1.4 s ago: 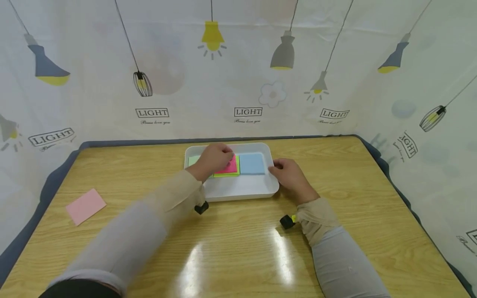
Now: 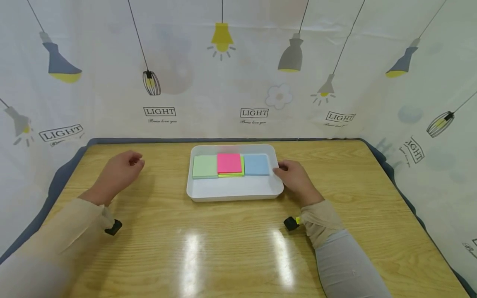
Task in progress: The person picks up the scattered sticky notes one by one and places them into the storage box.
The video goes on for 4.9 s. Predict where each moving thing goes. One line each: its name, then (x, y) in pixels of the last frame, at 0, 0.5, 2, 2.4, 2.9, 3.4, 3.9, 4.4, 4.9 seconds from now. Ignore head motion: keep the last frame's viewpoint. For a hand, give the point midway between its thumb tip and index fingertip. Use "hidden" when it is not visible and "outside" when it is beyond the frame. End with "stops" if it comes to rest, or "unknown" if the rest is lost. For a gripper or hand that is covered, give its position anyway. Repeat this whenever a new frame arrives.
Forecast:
light pink sticky note pad: hidden hidden (98, 205) (98, 205) (103, 199) (137, 185) (176, 166) (210, 161) (234, 161)
left hand: (149, 157) (127, 173) (109, 196) (109, 193) (116, 183) (144, 172) (178, 155) (210, 152) (232, 153)

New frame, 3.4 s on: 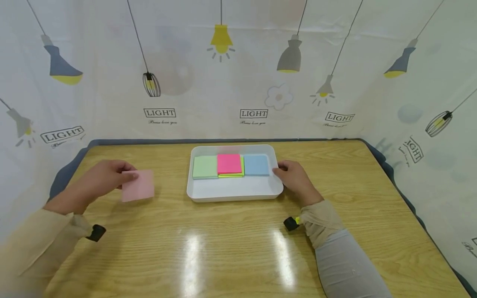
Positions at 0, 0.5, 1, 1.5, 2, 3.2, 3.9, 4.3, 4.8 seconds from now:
light pink sticky note pad: (138, 185) (176, 167) (209, 162) (234, 161) (249, 160) (256, 163) stops
left hand: (144, 173) (178, 156) (210, 152) (231, 153) (244, 152) (247, 151) (247, 151) (243, 151) (227, 155)

